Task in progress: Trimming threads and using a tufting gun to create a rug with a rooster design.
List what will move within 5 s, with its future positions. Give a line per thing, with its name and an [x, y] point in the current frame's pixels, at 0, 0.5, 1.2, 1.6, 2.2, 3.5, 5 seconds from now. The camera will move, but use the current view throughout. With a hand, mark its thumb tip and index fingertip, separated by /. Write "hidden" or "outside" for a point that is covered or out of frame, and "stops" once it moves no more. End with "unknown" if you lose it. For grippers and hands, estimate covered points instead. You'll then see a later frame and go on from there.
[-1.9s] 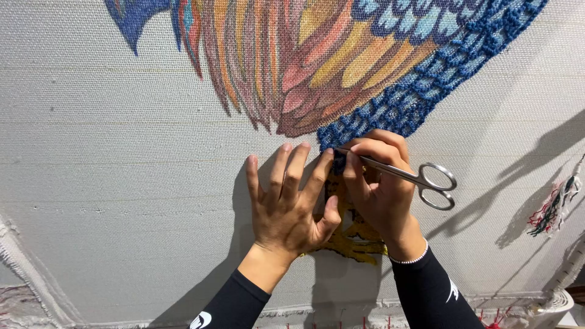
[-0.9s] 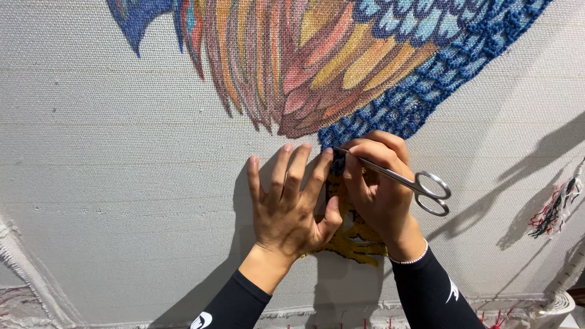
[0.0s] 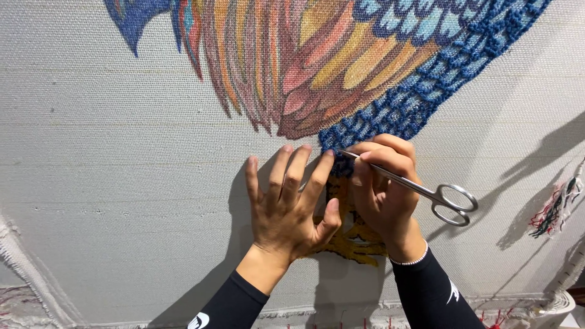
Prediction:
small steel scissors: [411, 185] [408, 183] [393, 181] [461, 190] [477, 181] [519, 170] [486, 140]
left hand: [334, 197]/[329, 155] [333, 196]/[330, 153] [336, 195]/[331, 150] [334, 199]/[333, 155] [346, 206]/[341, 148] [350, 217]/[368, 151] [401, 174]/[413, 115]
right hand: [356, 160]/[367, 152] [352, 156]/[360, 150] [345, 156]/[349, 150] [406, 157]/[420, 153] [463, 169]/[432, 164] [488, 176]/[468, 169] [440, 121]/[444, 115]

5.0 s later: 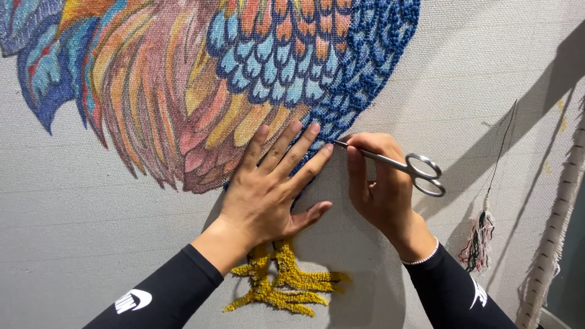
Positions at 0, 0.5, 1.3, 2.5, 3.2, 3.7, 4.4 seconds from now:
small steel scissors: [393, 163] [391, 163] [396, 160] [452, 150] [503, 124] [477, 108] [511, 73]
left hand: [330, 202]/[331, 145] [331, 202]/[331, 143] [331, 198]/[332, 140] [341, 184]/[338, 114] [369, 162]/[361, 79] [312, 222]/[280, 163] [396, 126]/[393, 48]
right hand: [351, 148]/[353, 143] [349, 148]/[350, 142] [353, 145]/[354, 137] [397, 129]/[404, 119] [454, 109]/[441, 99] [451, 116]/[410, 134] [465, 59]/[444, 54]

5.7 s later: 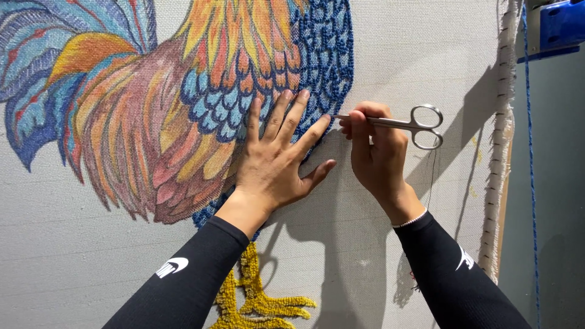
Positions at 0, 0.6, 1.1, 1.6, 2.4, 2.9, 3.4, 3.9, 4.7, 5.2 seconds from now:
small steel scissors: [393, 123] [391, 125] [389, 129] [381, 126] [388, 127] [386, 124] [387, 123] [410, 102] [399, 90] [398, 89]
left hand: [334, 162]/[329, 113] [332, 163]/[327, 114] [332, 163]/[326, 114] [333, 164]/[327, 114] [332, 163]/[328, 112] [334, 164]/[330, 112] [332, 162]/[328, 110] [347, 153]/[337, 95] [353, 144]/[340, 83] [353, 143]/[336, 80]
right hand: [353, 114]/[352, 114] [352, 115]/[351, 115] [351, 116]/[349, 115] [345, 118]/[345, 115] [349, 114]/[350, 116] [349, 115]/[346, 118] [347, 112]/[345, 116] [372, 89]/[372, 89] [361, 79]/[361, 80] [360, 80]/[359, 80]

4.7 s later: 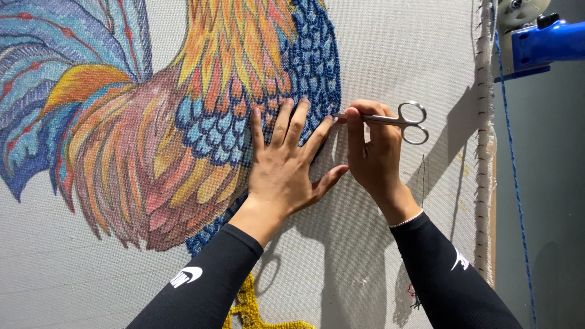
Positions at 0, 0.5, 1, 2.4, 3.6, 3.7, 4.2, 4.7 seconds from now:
small steel scissors: [384, 120] [383, 119] [385, 119] [449, 103] [354, 35] [343, 15] [366, 21] [395, 32]
left hand: [346, 171]/[329, 116] [346, 170]/[326, 112] [347, 168]/[323, 108] [343, 92]/[331, 23] [269, 68]/[280, 51] [278, 46]/[259, 64] [262, 23]/outside [285, 62]/[269, 20]
right hand: [348, 111]/[349, 113] [348, 112]/[347, 112] [350, 113]/[348, 113] [433, 90]/[413, 92] [360, 42]/[338, 60] [351, 29]/[335, 41] [364, 25]/[347, 37] [379, 35]/[360, 47]

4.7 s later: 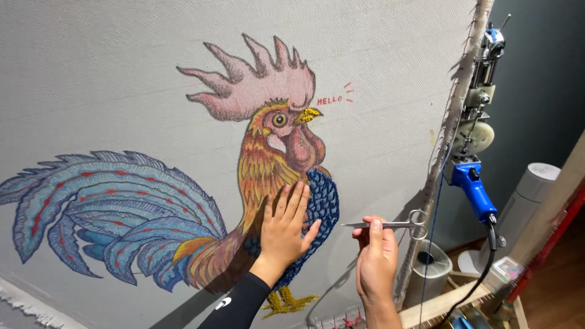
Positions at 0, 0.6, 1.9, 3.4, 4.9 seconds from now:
small steel scissors: [388, 225] [378, 201] [350, 190] [345, 184] [347, 185]
left hand: [319, 220]/[306, 187] [329, 210]/[305, 185] [324, 199]/[309, 181] [319, 196]/[307, 177] [321, 194]/[307, 175]
right hand: [379, 224]/[367, 221] [354, 195]/[354, 187] [322, 182]/[324, 176] [317, 177]/[319, 171] [318, 176]/[321, 171]

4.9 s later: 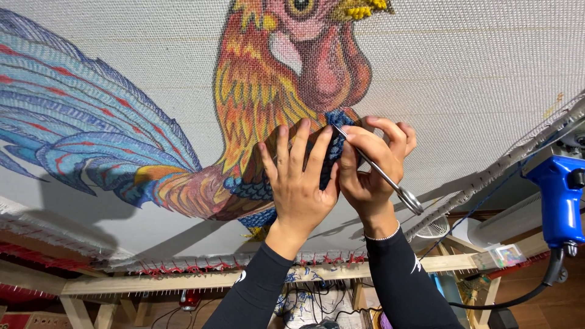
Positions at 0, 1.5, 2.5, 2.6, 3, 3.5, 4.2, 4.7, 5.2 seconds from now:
small steel scissors: [380, 172] [411, 183] [397, 179] [399, 178] [399, 176] [409, 193] [413, 190] [397, 184] [403, 184]
left hand: [337, 162]/[327, 131] [341, 164]/[328, 133] [347, 163]/[345, 136] [347, 163]/[344, 134] [348, 162]/[346, 134] [351, 176]/[349, 147] [349, 170]/[354, 145] stops
right hand: [342, 141]/[350, 136] [374, 150]/[383, 145] [356, 141]/[364, 137] [358, 143]/[366, 139] [361, 144]/[369, 139] [377, 163]/[384, 160] [376, 161]/[384, 157] [366, 154]/[372, 149] [371, 156]/[377, 151]

